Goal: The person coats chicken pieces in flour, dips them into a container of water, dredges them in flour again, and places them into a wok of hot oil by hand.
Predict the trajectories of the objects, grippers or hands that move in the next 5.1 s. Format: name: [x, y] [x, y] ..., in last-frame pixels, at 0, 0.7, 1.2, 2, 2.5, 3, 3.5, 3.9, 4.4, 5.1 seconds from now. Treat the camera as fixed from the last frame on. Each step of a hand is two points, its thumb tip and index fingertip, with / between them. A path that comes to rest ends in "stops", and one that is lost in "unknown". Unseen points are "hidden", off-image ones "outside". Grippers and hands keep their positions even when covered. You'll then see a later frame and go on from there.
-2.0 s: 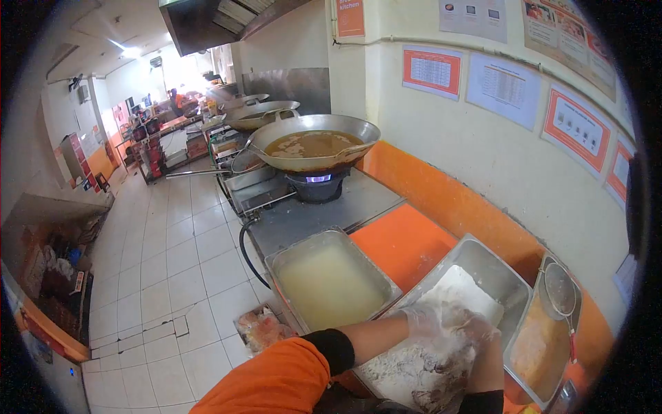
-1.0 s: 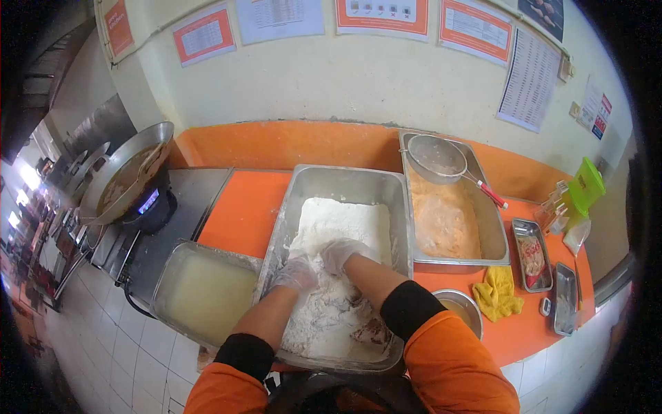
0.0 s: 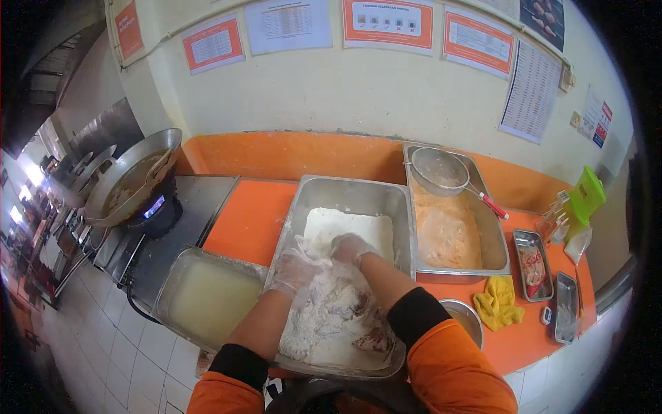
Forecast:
floured chicken piece, rounded: hidden hidden [336, 268] [365, 232] [371, 231] stops
floured chicken drumstick: hidden hidden hidden hidden hidden hidden hidden [330, 264] [328, 267] [335, 248]
left hand: [319, 257]/[301, 244] [316, 280]/[314, 264] [325, 279]/[320, 267] [316, 271]/[312, 268] [312, 242]/[293, 231] [337, 303]/[333, 297] [315, 306]/[310, 296] [326, 281]/[317, 273] [319, 278]/[316, 270] [320, 248]/[307, 238]
right hand: [336, 257]/[333, 246] [360, 256]/[359, 253] [341, 264]/[340, 256] [360, 232]/[358, 226] [321, 265]/[320, 261] [352, 278]/[350, 272] [363, 268]/[364, 266] [347, 273]/[348, 267] [338, 276]/[339, 271] [324, 283]/[316, 276]

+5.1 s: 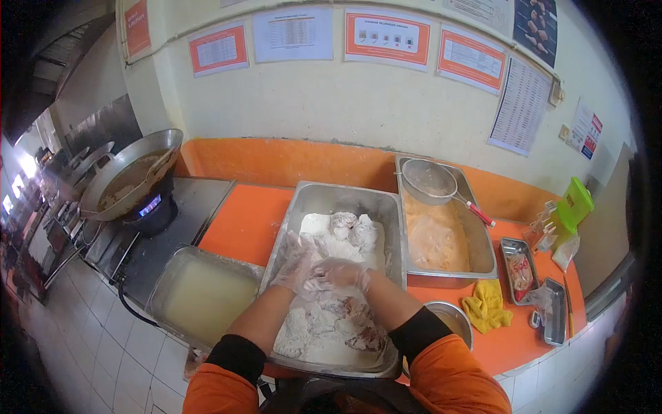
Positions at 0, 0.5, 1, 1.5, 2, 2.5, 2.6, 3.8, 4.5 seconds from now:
floured chicken piece, red-streaked: hidden [337, 306] [340, 299] [334, 288] [327, 278] [324, 278] [323, 278] [326, 288] [322, 282]
left hand: [316, 249]/[303, 239] [315, 262]/[308, 243] [327, 296]/[321, 291] [317, 280]/[312, 272] [309, 272]/[301, 270] [301, 245]/[293, 254] [304, 248]/[295, 256] [313, 283]/[315, 281] [304, 279]/[304, 278]
right hand: [318, 282]/[311, 276] [339, 270]/[338, 269] [348, 256]/[349, 252] [353, 226]/[357, 222] [331, 268]/[327, 260] [319, 244]/[319, 236] [319, 247]/[320, 237] [337, 281]/[333, 280] [331, 282]/[331, 279]

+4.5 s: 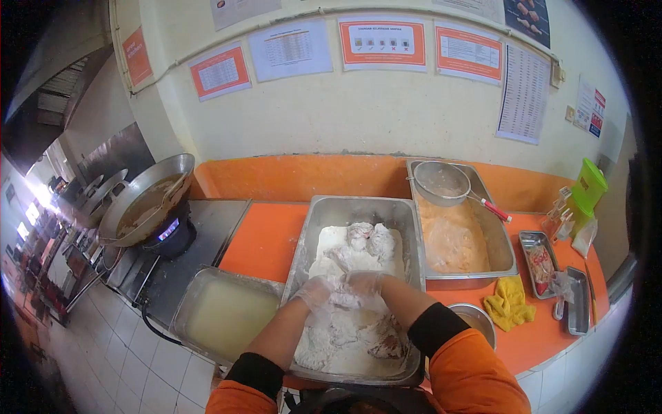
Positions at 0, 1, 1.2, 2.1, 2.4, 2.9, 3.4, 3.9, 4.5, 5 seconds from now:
floured chicken piece, red-streaked: [342, 294] [342, 288] [339, 287] [338, 291] [340, 301] [353, 267] [360, 253] stops
floured chicken piece, small: hidden hidden hidden hidden hidden hidden [335, 295] [336, 287] [353, 242] [357, 237]
left hand: [325, 292]/[324, 291] [330, 287]/[330, 285] [332, 295]/[329, 293] [331, 294]/[329, 294] [347, 295]/[338, 289] [337, 276]/[327, 263] [332, 289]/[328, 286] [326, 281]/[324, 276] [327, 273]/[327, 269] [332, 283]/[329, 279]
right hand: [351, 293]/[351, 290] [351, 287]/[348, 286] [344, 292]/[343, 288] [344, 290]/[345, 289] [347, 299]/[350, 297] [349, 266]/[348, 262] [342, 295]/[344, 289] [343, 291]/[339, 285] [347, 242]/[349, 236] [350, 234]/[354, 232]

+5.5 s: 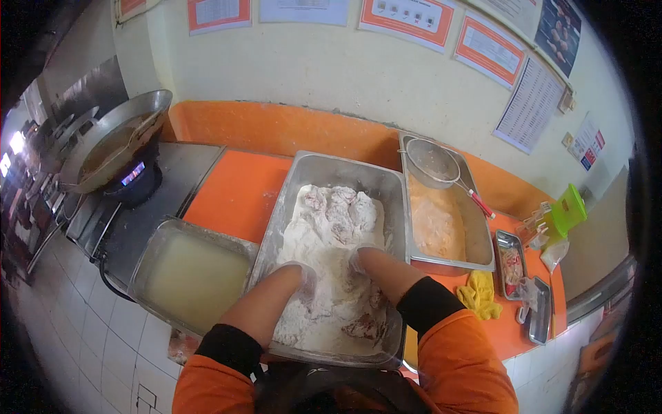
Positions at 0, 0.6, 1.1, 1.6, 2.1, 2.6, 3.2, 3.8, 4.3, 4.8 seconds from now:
floured chicken piece, oblong: hidden [336, 254] [330, 260] [323, 264] [320, 265] [317, 261] [347, 213] [345, 218] stops
left hand: [309, 302]/[306, 292] [336, 269]/[334, 254] [314, 258]/[315, 247] [316, 262]/[318, 244] [321, 245]/[309, 240] [317, 243]/[307, 243] [318, 237]/[308, 221] [302, 224]/[317, 233] [334, 256]/[344, 260] [349, 284]/[347, 277]
right hand: [354, 280]/[354, 280] [338, 262]/[333, 239] [338, 279]/[332, 272] [333, 278]/[329, 272] [332, 273]/[330, 269] [312, 257]/[316, 256] [341, 231]/[346, 224] [314, 286]/[307, 277] [343, 245]/[344, 225] [355, 228]/[341, 216]

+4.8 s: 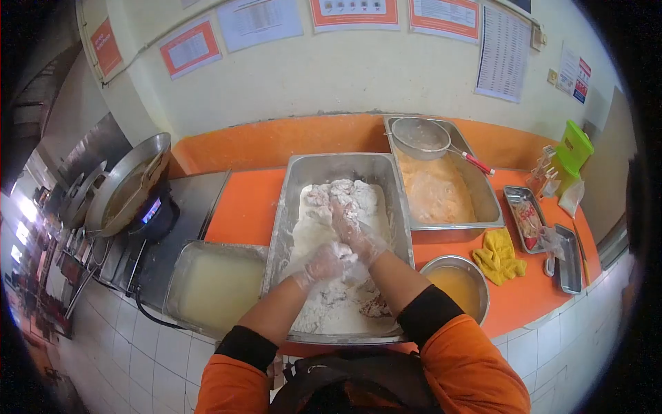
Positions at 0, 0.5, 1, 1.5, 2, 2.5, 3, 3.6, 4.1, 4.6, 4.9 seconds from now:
floured chicken wing: hidden hidden [332, 288] [332, 277] [326, 272] [322, 271] [326, 278] [344, 262] [333, 270] [331, 261] [335, 251]
left hand: [351, 263]/[349, 258] [344, 269]/[345, 263] [320, 296]/[314, 289] [318, 267]/[310, 262] [314, 264]/[310, 261] [316, 260]/[313, 259] [319, 258]/[313, 253] [325, 263]/[313, 253] [322, 267]/[317, 265] [315, 242]/[308, 233] [321, 267]/[315, 260]
right hand: [349, 212]/[332, 204] [335, 234]/[326, 220] [329, 286]/[323, 277] [334, 310]/[324, 302] [341, 272]/[334, 268] [328, 272]/[328, 267] [328, 282]/[332, 274] [349, 250]/[348, 245] [343, 254]/[345, 249] [340, 259]/[342, 256] [355, 237]/[361, 235]

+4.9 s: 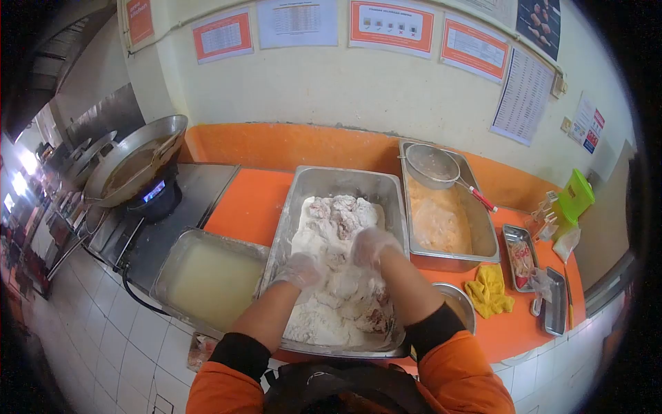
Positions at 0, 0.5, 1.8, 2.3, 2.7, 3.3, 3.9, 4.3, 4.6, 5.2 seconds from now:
floured chicken wing: [336, 263] [333, 274] [323, 266] [325, 272] [328, 276] [331, 274] [320, 269] [316, 267] [353, 205] [350, 219]
left hand: [319, 276]/[313, 269] [331, 304]/[327, 296] [313, 249]/[309, 249] [311, 275]/[310, 274] [319, 277]/[316, 277] [318, 275]/[315, 276] [311, 272]/[311, 269] [310, 271]/[307, 264] [347, 291]/[336, 282] [322, 275]/[320, 271]
right hand: [360, 252]/[365, 251] [336, 263]/[336, 260] [330, 267]/[329, 263] [330, 270]/[329, 271] [329, 275]/[332, 269] [320, 280]/[325, 270] [312, 280]/[318, 274] [321, 269]/[324, 265] [356, 209]/[357, 210] [349, 292]/[350, 291]

